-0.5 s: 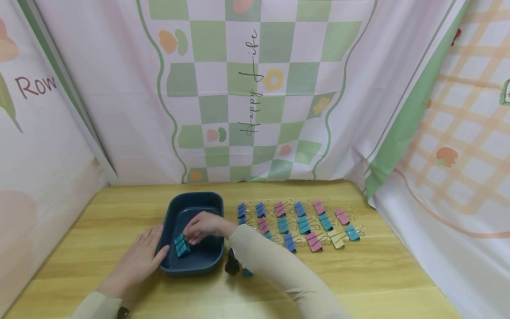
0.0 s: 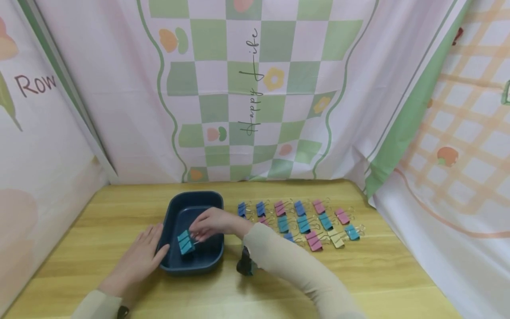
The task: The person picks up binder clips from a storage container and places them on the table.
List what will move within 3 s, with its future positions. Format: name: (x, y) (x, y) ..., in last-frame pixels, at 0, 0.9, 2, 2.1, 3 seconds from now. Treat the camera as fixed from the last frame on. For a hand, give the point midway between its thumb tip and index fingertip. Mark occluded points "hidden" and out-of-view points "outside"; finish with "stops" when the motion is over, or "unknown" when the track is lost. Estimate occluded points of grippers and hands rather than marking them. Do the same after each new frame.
teal binder clip: (186, 243) (222, 235) (270, 250) (272, 254) (273, 261)
right hand: (202, 231) (241, 224) (291, 240) (292, 243) (291, 251)

